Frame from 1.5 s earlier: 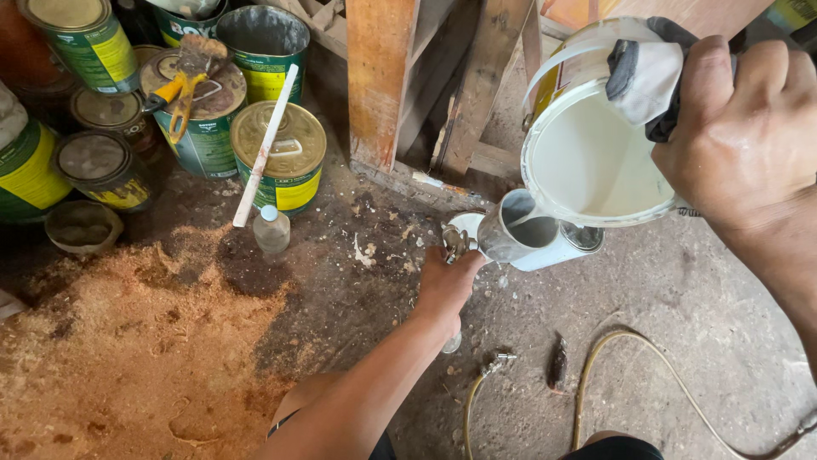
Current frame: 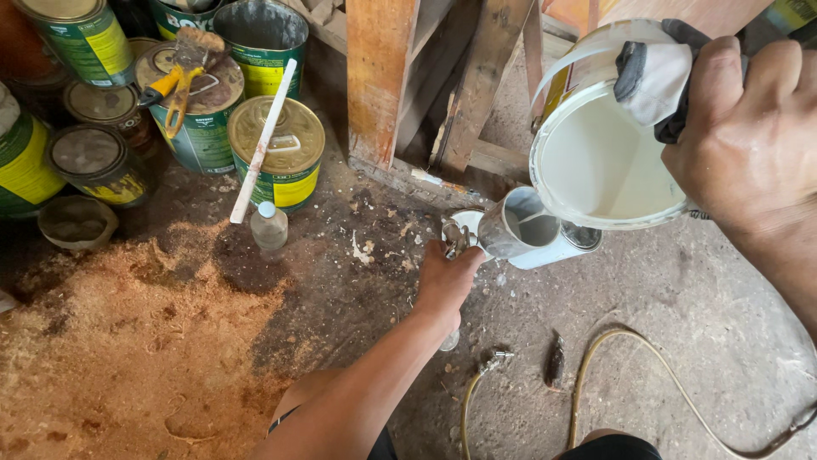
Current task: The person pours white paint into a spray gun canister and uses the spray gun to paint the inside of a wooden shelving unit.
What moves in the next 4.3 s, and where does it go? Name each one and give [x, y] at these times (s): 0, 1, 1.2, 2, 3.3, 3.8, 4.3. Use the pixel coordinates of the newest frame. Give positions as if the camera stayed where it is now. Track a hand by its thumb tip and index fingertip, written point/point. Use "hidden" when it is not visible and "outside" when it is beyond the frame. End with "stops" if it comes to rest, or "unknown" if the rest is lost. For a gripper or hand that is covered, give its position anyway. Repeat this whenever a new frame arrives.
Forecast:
metal spray gun with canister: [494, 234] [448, 222] [385, 193] [329, 188] [389, 203] [407, 212] [426, 226]
yellow can of white paint: [609, 143] [573, 156] [524, 158] [372, 204] [360, 183] stops
dark gray rag: [657, 79] [665, 106] [602, 135] [407, 202] [577, 178] [567, 212] [580, 221]
left hand: [484, 249]/[455, 243] [442, 241]/[415, 236] [386, 219]/[370, 216] [336, 208]/[323, 206] [392, 223]/[382, 224] [407, 231]/[397, 230] [426, 245]/[415, 242]
right hand: [724, 121]/[734, 86] [655, 134]/[671, 121] [593, 148]/[615, 130] [399, 186]/[424, 179] [563, 187]/[582, 167] [554, 210]/[577, 192] [439, 301]/[434, 280]

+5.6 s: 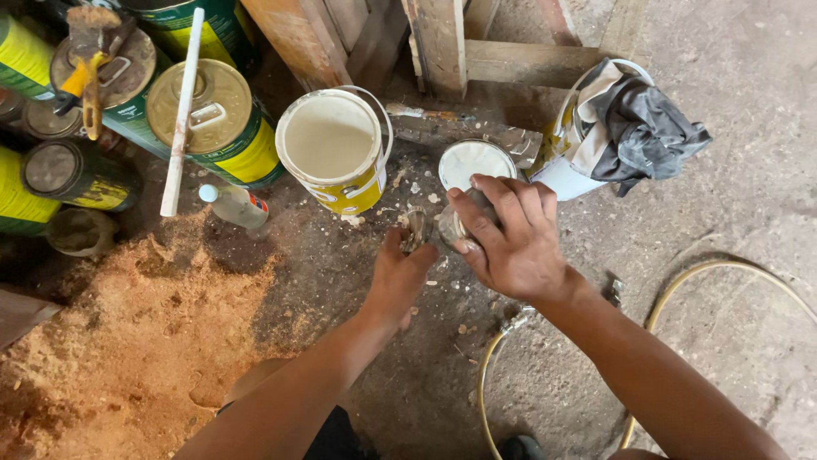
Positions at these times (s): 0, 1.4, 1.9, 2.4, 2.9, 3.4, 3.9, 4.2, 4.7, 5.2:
metal spray gun with canister: [424, 230] [414, 239] [423, 242] [417, 245] [405, 236] [483, 273] hidden hidden hidden hidden
round metal canister lid: [477, 211] [468, 210] [473, 205] [467, 208] [451, 196] [598, 208] hidden hidden hidden hidden
yellow air hose: [689, 271] [637, 342] [647, 352] [647, 358] [677, 340] [748, 269] outside hidden hidden hidden
left hand: [429, 248]/[417, 236] [423, 249]/[416, 248] [432, 252]/[425, 246] [427, 256]/[421, 250] [413, 249]/[407, 241] [508, 291]/[487, 267] unknown
right hand: [456, 241]/[456, 193] [496, 334]/[512, 339] [526, 336]/[533, 342] [514, 343]/[533, 333] [520, 323]/[518, 326] [725, 404]/[709, 409] unknown

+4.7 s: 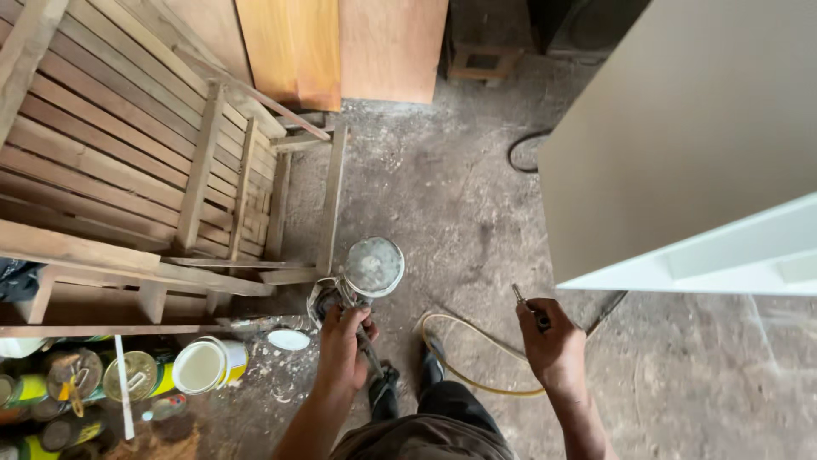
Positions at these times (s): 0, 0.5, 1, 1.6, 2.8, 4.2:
metal spray gun with canister: [350, 300] [374, 262] [376, 261] [369, 280] [417, 66] outside
round metal canister lid: [374, 266] [387, 221] [376, 216] [366, 238] [444, 50] outside
yellow air hose: [453, 371] [482, 267] [489, 277] [477, 272] [480, 134] outside
left hand: [361, 313]/[356, 309] [390, 262]/[374, 255] [388, 257]/[381, 256] [379, 277]/[375, 278] [429, 68]/[421, 72] outside
right hand: [525, 309]/[532, 308] [527, 232]/[530, 230] [541, 231]/[544, 227] [504, 235]/[505, 233] [528, 74]/[530, 83] outside

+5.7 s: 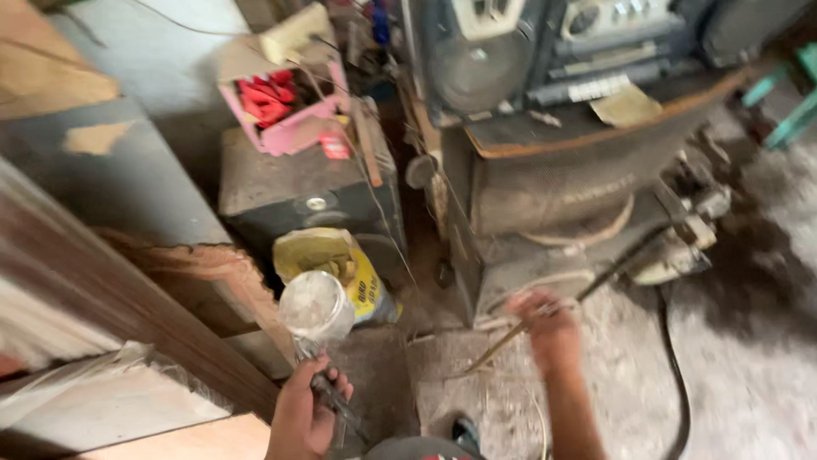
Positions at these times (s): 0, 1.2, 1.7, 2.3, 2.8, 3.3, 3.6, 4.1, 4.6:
metal spray gun with canister: [311, 358] [442, 368] [476, 397] [486, 408] [495, 420] [535, 427] outside outside [783, 438]
round metal canister lid: [313, 303] [474, 279] [516, 308] [520, 317] [526, 323] [588, 375] outside outside outside
yellow air hose: [498, 348] outside outside outside outside outside outside outside [612, 360]
left hand: [318, 363]/[321, 360] [447, 351]/[450, 352] [483, 383]/[482, 384] [494, 388]/[488, 395] [501, 405]/[510, 408] [547, 442]/[547, 440] outside outside [788, 445]/[777, 435]
right hand: [532, 305]/[535, 297] outside outside outside outside outside outside outside [709, 451]/[734, 448]

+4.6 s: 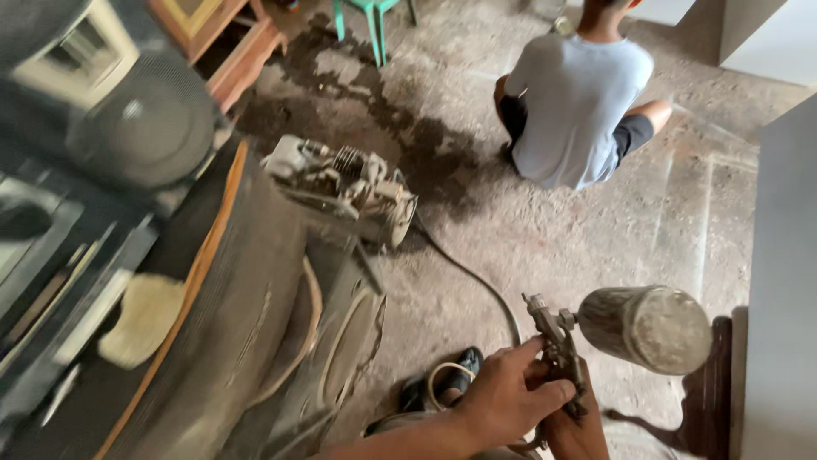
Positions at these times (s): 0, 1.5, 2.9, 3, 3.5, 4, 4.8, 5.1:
metal spray gun with canister: [559, 336] [583, 181] outside outside hidden hidden hidden hidden
round metal canister lid: [668, 330] [650, 157] outside outside hidden hidden hidden hidden
yellow air hose: [440, 373] [545, 213] outside outside outside outside hidden hidden
left hand: [565, 383]/[555, 358] [456, 232]/[436, 225] outside outside outside unknown
right hand: [540, 379]/[548, 349] [590, 196]/[590, 191] outside outside unknown

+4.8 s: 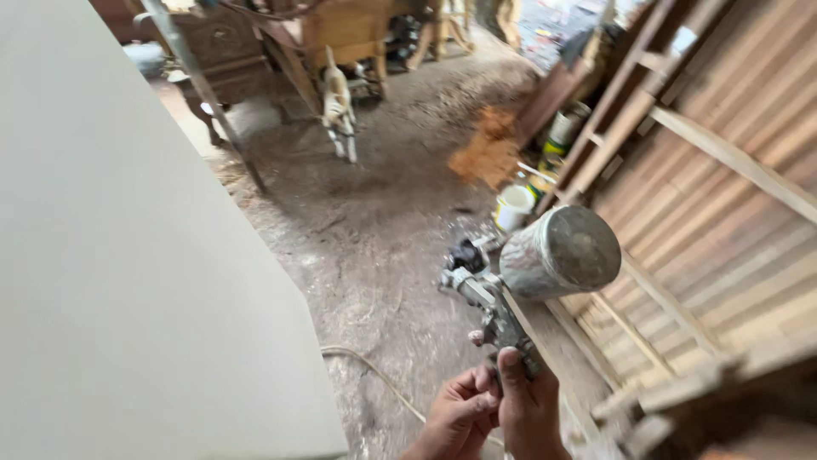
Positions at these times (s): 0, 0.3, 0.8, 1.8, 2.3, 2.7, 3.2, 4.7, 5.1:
metal spray gun with canister: [498, 307] [449, 201] [214, 149] outside outside outside outside outside outside
round metal canister lid: [582, 248] [522, 133] [227, 70] outside outside outside outside outside outside
yellow air hose: [377, 371] [300, 306] [150, 297] [6, 214] outside outside outside outside outside
left hand: [491, 394]/[482, 390] [432, 281]/[431, 275] [267, 220]/[265, 218] [75, 175]/[67, 176] outside outside outside outside outside
right hand: [511, 349]/[487, 344] [450, 232]/[443, 236] [231, 159]/[227, 185] [20, 151]/[8, 157] outside outside outside outside outside

